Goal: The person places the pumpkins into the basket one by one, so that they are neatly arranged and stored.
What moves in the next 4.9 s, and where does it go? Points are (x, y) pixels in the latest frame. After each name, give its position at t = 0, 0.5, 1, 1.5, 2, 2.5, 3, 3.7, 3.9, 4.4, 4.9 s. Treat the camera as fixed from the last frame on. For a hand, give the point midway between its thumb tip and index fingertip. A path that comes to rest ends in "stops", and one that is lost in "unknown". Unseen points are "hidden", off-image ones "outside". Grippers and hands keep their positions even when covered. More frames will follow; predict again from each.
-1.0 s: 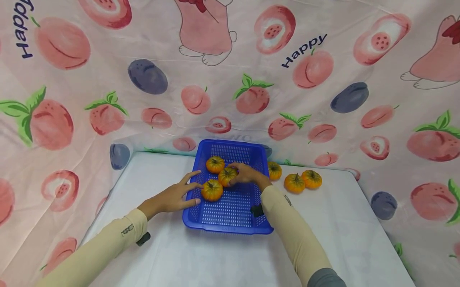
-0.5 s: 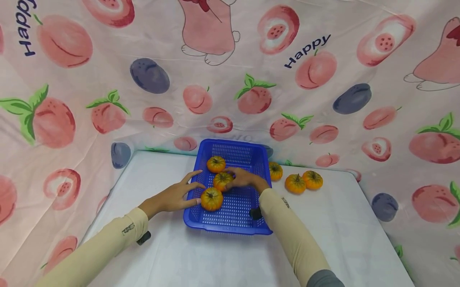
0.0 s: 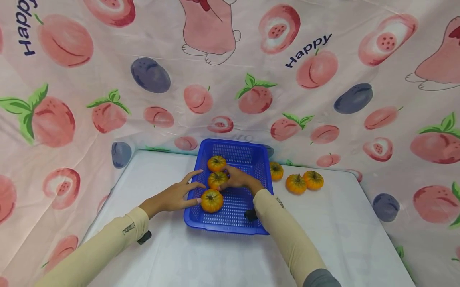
right hand: (220, 179) (217, 180) (217, 180) (217, 179) (222, 170) (230, 159) (252, 159) (283, 169) (288, 171) (299, 178) (299, 180)

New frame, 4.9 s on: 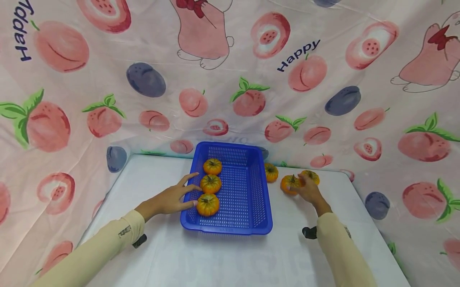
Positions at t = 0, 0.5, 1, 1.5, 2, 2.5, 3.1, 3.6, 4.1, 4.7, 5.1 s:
small orange pumpkin: (290, 185) (291, 185) (292, 185) (291, 186) (289, 176) (280, 169) (273, 165) (268, 164) (265, 164) (261, 162) (255, 160)
right hand: (294, 180) (294, 183) (293, 183) (293, 183) (291, 175) (281, 168) (274, 164) (269, 162) (266, 162) (262, 161) (256, 159)

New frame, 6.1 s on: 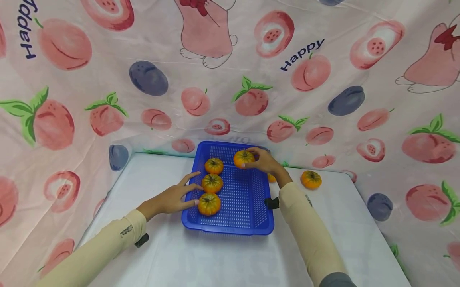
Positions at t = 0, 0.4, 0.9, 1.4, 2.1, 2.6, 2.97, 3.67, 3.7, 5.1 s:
small orange pumpkin: (244, 159) (241, 162) (238, 163) (236, 167) stops
right hand: (245, 157) (242, 160) (238, 162) (237, 165) (238, 167) (238, 166) (238, 161) (253, 153) (254, 152) (275, 169)

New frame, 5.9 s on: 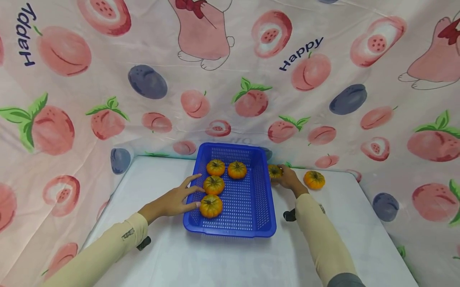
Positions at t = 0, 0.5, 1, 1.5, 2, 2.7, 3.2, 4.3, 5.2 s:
small orange pumpkin: (275, 173) (277, 173) (280, 171) (281, 166) (275, 160) (260, 163) (249, 168) (237, 182) (235, 187)
right hand: (275, 172) (278, 172) (281, 170) (282, 165) (276, 158) (260, 161) (250, 167) (239, 179) (238, 185)

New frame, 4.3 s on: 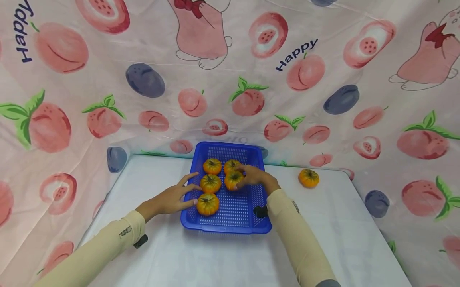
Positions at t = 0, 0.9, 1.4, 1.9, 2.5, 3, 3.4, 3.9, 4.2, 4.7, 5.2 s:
right hand: (236, 178) (235, 183) (234, 184) (234, 182) (239, 167) (271, 161) (299, 166) (311, 177) stops

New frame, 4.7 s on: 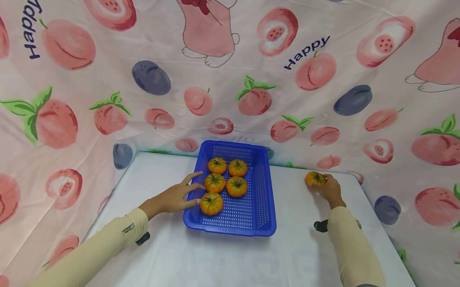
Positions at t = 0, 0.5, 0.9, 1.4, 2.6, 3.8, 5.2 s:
small orange pumpkin: (315, 180) (314, 181) (314, 184) (313, 181) (287, 160) (247, 167) (242, 172)
right hand: (320, 181) (319, 182) (319, 183) (315, 180) (288, 158) (250, 163) (244, 171)

